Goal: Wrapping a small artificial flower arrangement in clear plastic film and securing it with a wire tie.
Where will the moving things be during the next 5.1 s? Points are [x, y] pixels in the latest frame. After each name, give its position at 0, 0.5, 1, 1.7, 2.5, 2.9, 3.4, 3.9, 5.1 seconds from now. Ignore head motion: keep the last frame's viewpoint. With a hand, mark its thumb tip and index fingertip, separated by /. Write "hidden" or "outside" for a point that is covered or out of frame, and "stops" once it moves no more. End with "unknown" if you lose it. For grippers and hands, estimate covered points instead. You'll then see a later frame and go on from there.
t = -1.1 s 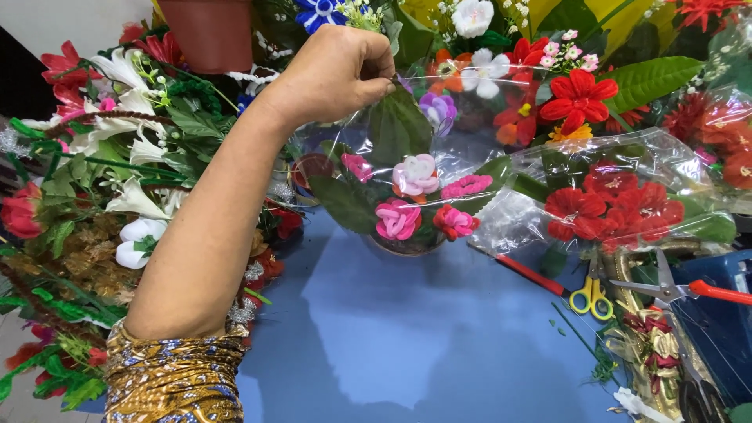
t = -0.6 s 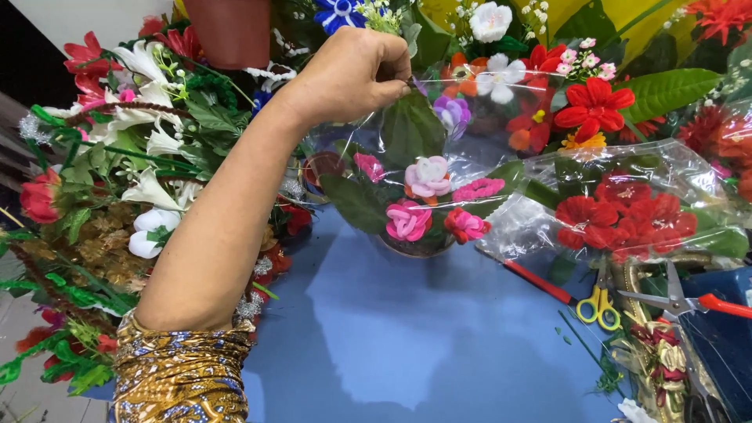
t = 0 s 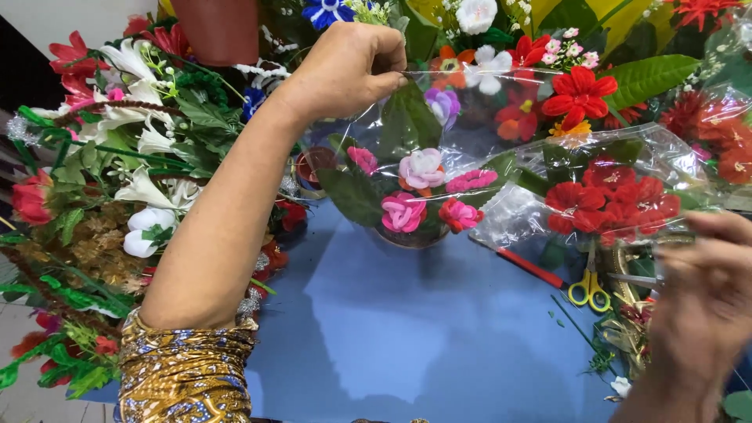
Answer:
left hand: [404, 77]/[390, 80] [400, 80]/[389, 80] [401, 82]/[390, 82] [397, 82]/[390, 81] [404, 91]/[389, 86] [400, 84]/[389, 85] [399, 85]/[391, 83] [403, 87]/[398, 80] [407, 74]/[403, 70]
right hand: [680, 250]/[679, 257] [487, 122]/[492, 99] [421, 87]/[430, 89] [412, 80]/[418, 77] [412, 77]/[416, 69] [416, 78]/[432, 54] [409, 81]/[412, 70] [418, 76]/[419, 75] [421, 67]/[426, 74]

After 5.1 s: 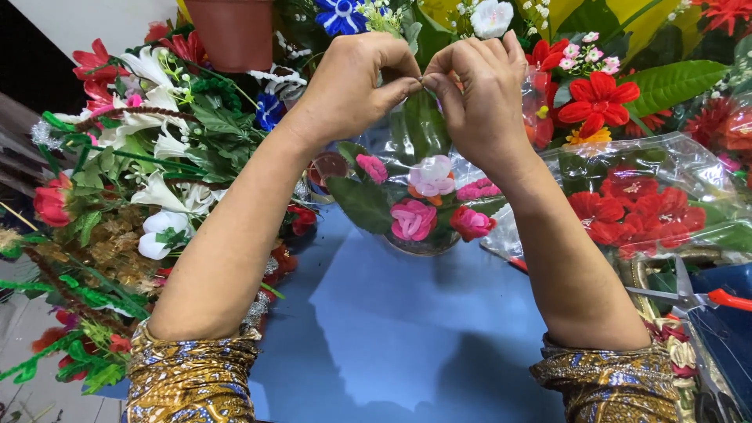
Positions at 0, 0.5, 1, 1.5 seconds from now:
left hand: [419, 82]/[414, 78] [417, 79]/[411, 84] [327, 145]/[285, 58] [351, 129]/[334, 82]
right hand: [433, 74]/[438, 82] [427, 75]/[439, 82] [431, 71]/[438, 78] [427, 98]/[435, 80]

